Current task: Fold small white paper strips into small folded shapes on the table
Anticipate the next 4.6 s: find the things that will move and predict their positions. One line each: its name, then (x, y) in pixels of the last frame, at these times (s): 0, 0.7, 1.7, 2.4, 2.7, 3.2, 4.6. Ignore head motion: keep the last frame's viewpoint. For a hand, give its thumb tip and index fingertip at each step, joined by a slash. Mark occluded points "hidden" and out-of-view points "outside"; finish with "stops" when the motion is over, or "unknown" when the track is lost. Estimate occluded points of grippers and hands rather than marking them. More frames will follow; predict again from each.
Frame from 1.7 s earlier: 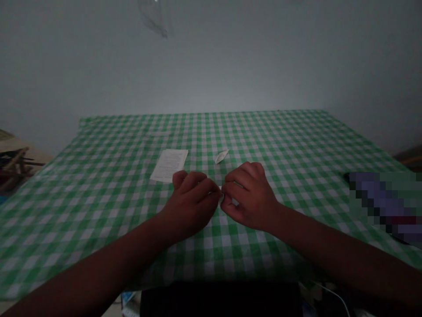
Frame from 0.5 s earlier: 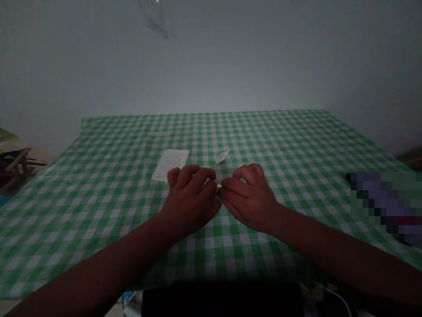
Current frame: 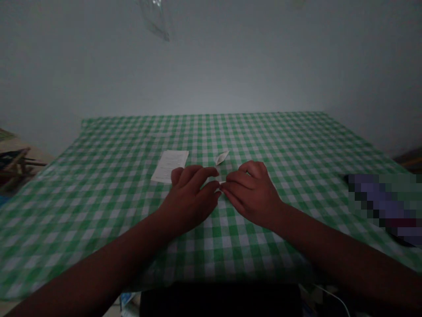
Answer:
left hand: (215, 192)/(217, 187) (213, 189)/(214, 188) (206, 199)/(214, 199) (208, 219)/(220, 200) (205, 203)/(211, 200) (205, 199)/(208, 200) (211, 198)/(213, 191)
right hand: (225, 189)/(225, 191) (233, 188)/(224, 184) (232, 200)/(221, 196) (235, 200)/(220, 189) (228, 201)/(219, 192) (224, 197)/(219, 192) (223, 199)/(220, 191)

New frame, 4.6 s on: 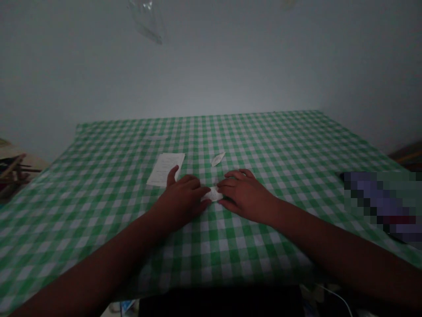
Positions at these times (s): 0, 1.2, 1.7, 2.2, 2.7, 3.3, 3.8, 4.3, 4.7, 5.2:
small white printed paper strip: (214, 194) (211, 188) (207, 184) (212, 193) (217, 192) (219, 190) (220, 192) (215, 191) (212, 193) (212, 192)
left hand: (208, 200)/(210, 193) (200, 185)/(201, 186) (199, 184)/(200, 180) (202, 192)/(214, 188) (204, 202)/(220, 189) (225, 247)/(222, 193) (223, 248)/(223, 192) (204, 216)/(214, 205) (192, 213)/(201, 211) (202, 206)/(205, 195)
right hand: (220, 201)/(217, 194) (224, 201)/(222, 192) (218, 207)/(209, 190) (219, 204)/(210, 183) (224, 207)/(215, 200) (232, 215)/(219, 197) (236, 209)/(221, 193) (232, 210)/(216, 201) (238, 208)/(226, 209) (234, 206)/(230, 198)

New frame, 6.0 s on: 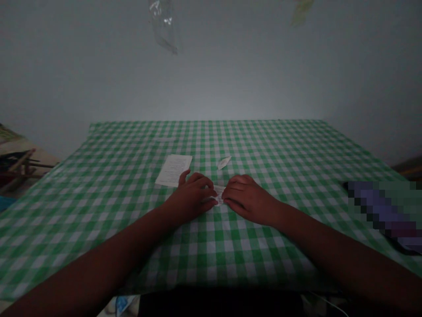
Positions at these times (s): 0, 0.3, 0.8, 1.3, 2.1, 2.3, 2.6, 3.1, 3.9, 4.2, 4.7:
right hand: (226, 202)/(223, 201) (224, 200)/(222, 199) (228, 204)/(221, 196) (227, 209)/(218, 192) (227, 207)/(217, 192) (227, 208)/(218, 193) (227, 209)/(218, 193) (227, 208)/(218, 192) (226, 212)/(215, 196) (225, 218)/(215, 199) (226, 218)/(215, 199)

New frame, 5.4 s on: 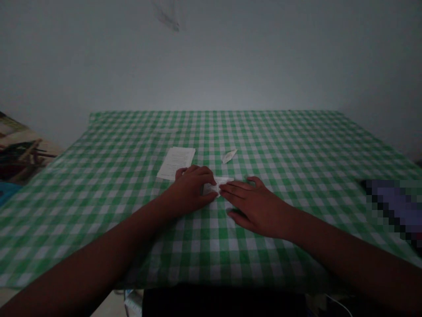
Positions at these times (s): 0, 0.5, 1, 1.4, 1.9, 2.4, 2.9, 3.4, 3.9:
small white printed paper strip: (218, 184) (217, 185) (219, 185) (220, 183) (221, 185) (221, 185) (224, 189) stops
left hand: (215, 195)/(216, 187) (217, 195)/(218, 182) (217, 195)/(220, 187) (218, 196)/(220, 187) (216, 197)/(220, 187) (216, 197)/(220, 187) (218, 198)/(223, 192) stops
right hand: (231, 214)/(219, 195) (230, 213)/(220, 196) (230, 214)/(219, 194) (231, 211)/(222, 195) (239, 194)/(236, 185) (237, 198)/(229, 189) (236, 189)/(235, 184) (230, 194)/(235, 183) (236, 195)/(231, 184)

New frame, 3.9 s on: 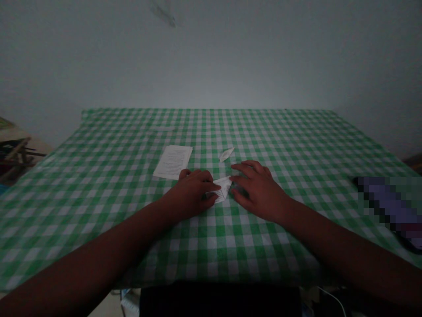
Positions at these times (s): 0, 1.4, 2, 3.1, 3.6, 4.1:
left hand: (216, 198)/(221, 191) (210, 202)/(219, 195) (206, 189)/(220, 188) (217, 190)/(215, 189) (218, 196)/(216, 191) (216, 194)/(216, 190)
right hand: (233, 194)/(228, 182) (239, 201)/(221, 196) stops

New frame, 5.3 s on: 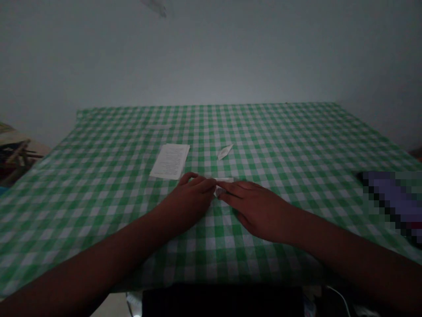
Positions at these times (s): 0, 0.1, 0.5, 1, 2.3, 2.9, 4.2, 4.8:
left hand: (210, 197)/(214, 198) (209, 198)/(215, 197) (207, 205)/(220, 199) (206, 205)/(220, 197) (216, 196)/(217, 196) (213, 192)/(214, 191) (213, 197)/(220, 191) (214, 191)/(214, 191)
right hand: (239, 210)/(215, 194) (238, 211)/(216, 195) (239, 204)/(219, 189) (238, 201)/(219, 190) (221, 195)/(218, 189) (220, 197)/(218, 188) (221, 197)/(218, 191) (222, 193)/(220, 193)

